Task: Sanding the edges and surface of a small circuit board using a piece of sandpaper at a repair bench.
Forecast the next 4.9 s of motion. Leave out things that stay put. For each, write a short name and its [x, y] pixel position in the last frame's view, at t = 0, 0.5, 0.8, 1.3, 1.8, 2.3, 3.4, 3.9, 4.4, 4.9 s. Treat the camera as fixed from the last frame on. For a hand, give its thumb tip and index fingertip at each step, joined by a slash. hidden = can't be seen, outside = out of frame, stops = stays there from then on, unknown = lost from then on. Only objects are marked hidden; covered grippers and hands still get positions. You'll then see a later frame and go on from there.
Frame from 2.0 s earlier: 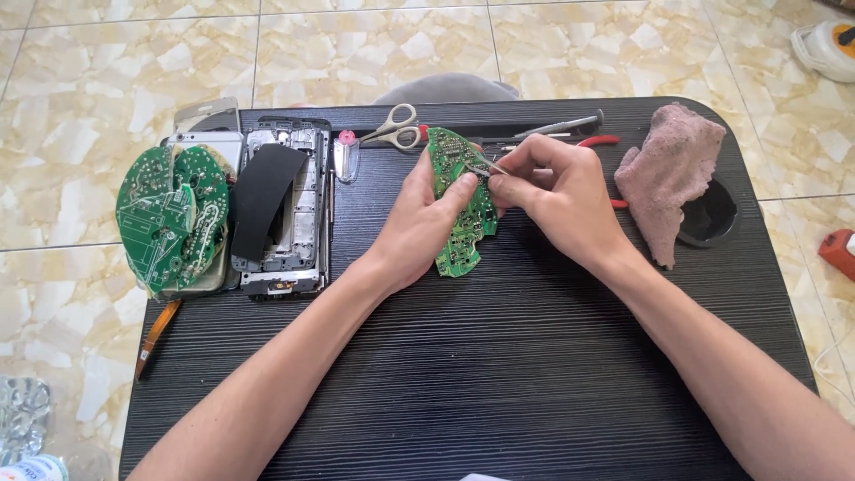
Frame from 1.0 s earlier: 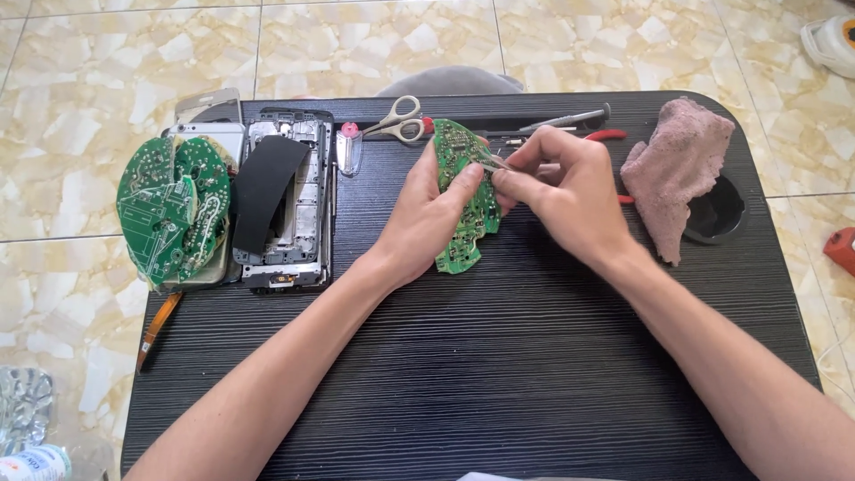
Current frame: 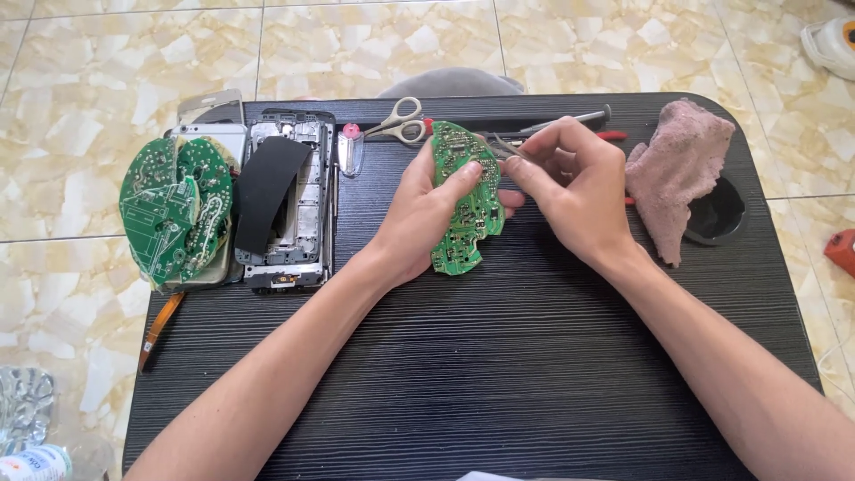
half-round green and tan circuit board: [465, 196] [457, 194] [456, 195] [459, 195] [426, 188] [455, 201] [433, 206] [435, 207] [436, 209] [428, 221]
metal tweezers: [526, 160] [527, 191] [527, 210] [527, 210] [511, 199] [558, 180] [458, 215] [461, 219] [461, 220] [452, 233]
red-handled pliers: [596, 159] [596, 159] [581, 171] [557, 190] [535, 207] [576, 188] [455, 204] [457, 207] [458, 209] [448, 221]
pink cloth: [677, 170] [677, 170] [677, 170] [677, 170] [677, 170] [677, 170] [673, 151] [737, 137] [630, 153] [503, 148]
left hand: [475, 165]/[485, 140] [455, 152]/[463, 140] [450, 158]/[460, 140] [452, 163]/[464, 141] [409, 160]/[410, 134] [446, 170]/[448, 139] [446, 170]/[438, 151] [453, 173]/[449, 150] [453, 174]/[448, 157] [446, 187]/[439, 170]
right hand: [513, 161]/[522, 153] [515, 203]/[500, 195] [540, 180]/[516, 165] [557, 167]/[552, 148] [511, 210]/[508, 184] [570, 194]/[554, 162] [644, 155]/[689, 119] [745, 138]/[764, 102] [620, 171]/[639, 150] [521, 173]/[481, 139]

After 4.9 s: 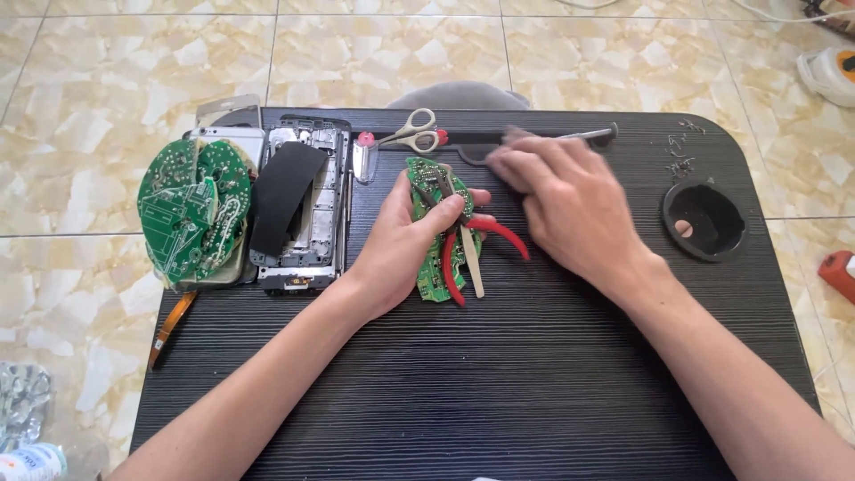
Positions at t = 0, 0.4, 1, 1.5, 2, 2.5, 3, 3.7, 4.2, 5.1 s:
half-round green and tan circuit board: [442, 228] [442, 228] [444, 226] [445, 226] [412, 203] [415, 208] stops
metal tweezers: [466, 240] [467, 238] [467, 238] [468, 238] [436, 211] [436, 213] [440, 216] [439, 220] [439, 218] [441, 213]
red-handled pliers: [465, 228] [467, 228] [467, 227] [467, 227] [431, 195] [433, 201] stops
pink cloth: [521, 160] [619, 157] [610, 170] [569, 193] [511, 258] [550, 223] [502, 308] [596, 165] [614, 200] [638, 152]
left hand: [461, 196]/[454, 180] [463, 195]/[456, 182] [462, 195]/[458, 176] [463, 195]/[457, 177] [422, 164]/[435, 147] [423, 169]/[423, 150] [431, 174]/[426, 151] stops
right hand: [533, 185]/[495, 151] [621, 175]/[597, 153] [614, 191]/[589, 169] [577, 231]/[562, 188] [520, 300]/[486, 279] [588, 228]/[543, 262] [529, 335]/[485, 338] [603, 185]/[592, 188] [620, 232]/[604, 219] [631, 174]/[628, 160]

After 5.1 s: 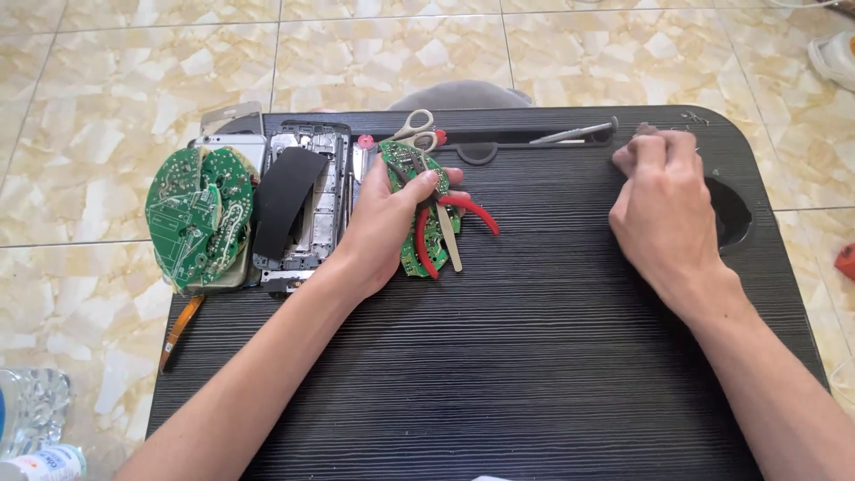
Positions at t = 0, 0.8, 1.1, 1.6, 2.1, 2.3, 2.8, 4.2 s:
half-round green and tan circuit board: [421, 208] [466, 198] [477, 204] [498, 215] [467, 208] [472, 210] stops
metal tweezers: [442, 215] [489, 207] [509, 198] [544, 175] [553, 172] [558, 174] [563, 179] [565, 176]
red-handled pliers: [438, 206] [485, 195] [514, 201] [547, 210] [568, 199] [577, 199] [584, 196] hidden
pink cloth: [639, 150] [675, 204] stops
left hand: [434, 172]/[427, 155] [480, 161]/[470, 154] [503, 166]/[484, 154] [480, 185]/[452, 161] [467, 177]/[441, 127] [474, 183]/[445, 125] [485, 194]/[457, 130] [488, 205]/[471, 127]
right hand: [635, 171]/[632, 158] [566, 195]/[565, 168] [500, 220]/[503, 170] [528, 218]/[536, 183] [542, 203]/[561, 175] [559, 202]/[573, 173] [571, 208]/[570, 167] [579, 170]/[553, 154]

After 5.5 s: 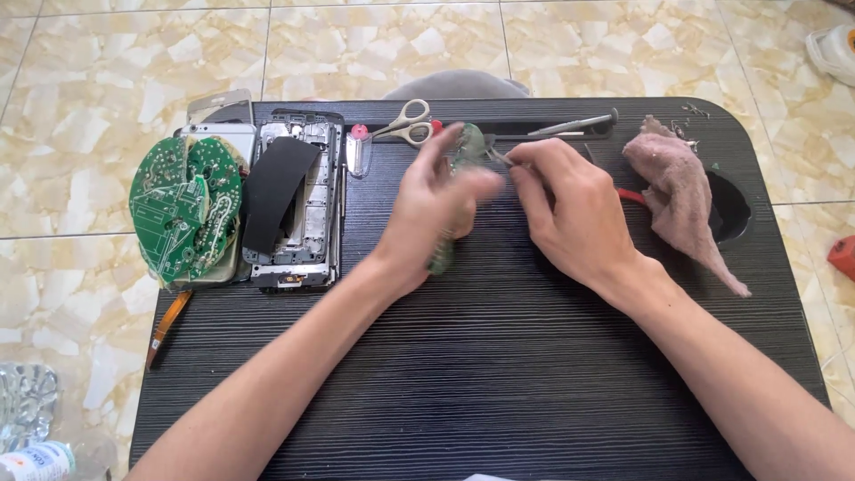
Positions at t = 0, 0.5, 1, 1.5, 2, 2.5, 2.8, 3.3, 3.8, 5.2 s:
half-round green and tan circuit board: [457, 195] [470, 182] [469, 205] [465, 227] [456, 297] stops
metal tweezers: [521, 170] [548, 162] [526, 182] [528, 180] [610, 185] stops
small white-handled scissors: [405, 124] [405, 124] [405, 124] [405, 124] [405, 124] [412, 130] [439, 125] [486, 172] [533, 160] [495, 212]
black sandpaper sheet: [281, 192] [281, 192] [281, 192] [281, 192] [281, 192] [291, 171] [294, 163] [403, 171] [437, 181] [414, 178]
left hand: [496, 178]/[467, 125] [463, 157]/[492, 140] [480, 196]/[459, 129] [463, 218]/[461, 175] [316, 216]/[305, 127] [313, 210]/[324, 160] [318, 193]/[323, 153] [414, 177]/[416, 144] [455, 191]/[430, 131] [398, 118]/[405, 111]
right hand: [520, 171]/[512, 164] [541, 156]/[537, 155] [519, 177]/[518, 171] [520, 164]/[503, 139] [410, 132]/[396, 107] [418, 139]/[397, 119] [443, 132]/[435, 105] [501, 177]/[503, 154] [554, 160]/[562, 144] [511, 227]/[482, 178]

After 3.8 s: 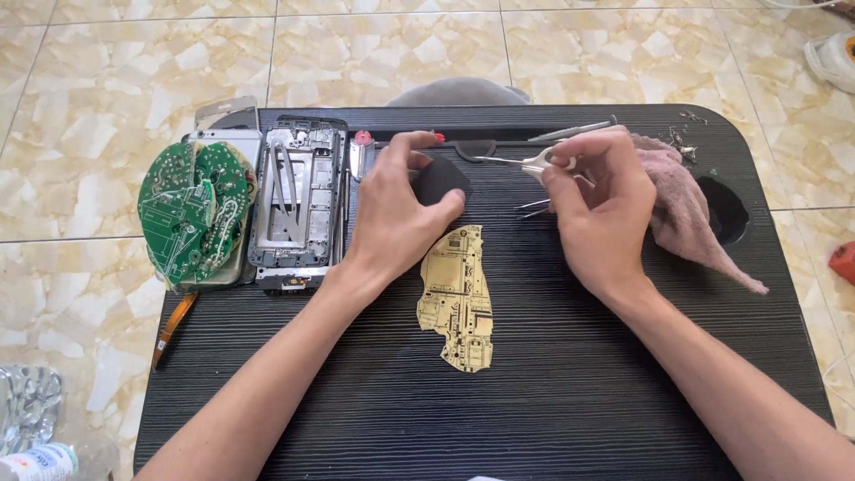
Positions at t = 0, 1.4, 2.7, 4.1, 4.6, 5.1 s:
small white-handled scissors: [532, 164] [495, 215] [511, 172] [506, 194] [500, 201] [499, 205]
black sandpaper sheet: [438, 184] [415, 181] [428, 167] [445, 162] [443, 169] [445, 169]
left hand: [456, 195]/[431, 136] [400, 123]/[406, 117] [388, 157]/[381, 148] [445, 160]/[436, 141] [446, 154]/[449, 152] [447, 160]/[441, 147]
right hand: [553, 165]/[560, 149] [510, 230]/[482, 182] [523, 179]/[512, 150] [526, 206]/[505, 172] [520, 215]/[497, 179] [522, 222]/[494, 188]

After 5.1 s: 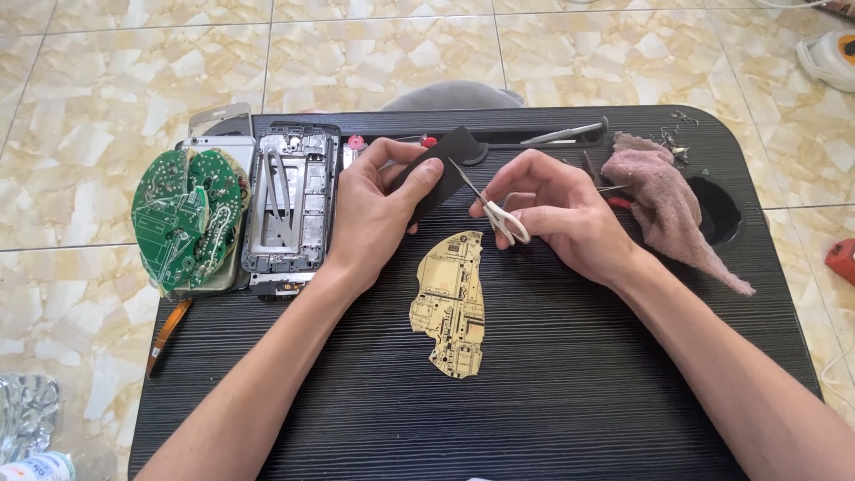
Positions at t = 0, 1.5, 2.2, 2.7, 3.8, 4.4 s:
small white-handled scissors: [490, 208] [487, 208] [482, 217] [480, 218] [510, 177] [496, 172]
black sandpaper sheet: [436, 174] [438, 184] [426, 221] [389, 199] [305, 214] [305, 214]
small black sandpaper piece: hidden hidden [465, 158] [390, 138] [436, 171] [462, 162]
left hand: [438, 165]/[432, 152] [446, 173]/[442, 167] [452, 160]/[465, 166] [390, 146]/[400, 151] [428, 175]/[437, 155] [459, 178]/[462, 164]
right hand: [513, 224]/[486, 191] [505, 225]/[489, 192] [503, 230]/[483, 201] [500, 232]/[481, 209] [526, 183]/[503, 172] [518, 192]/[500, 181]

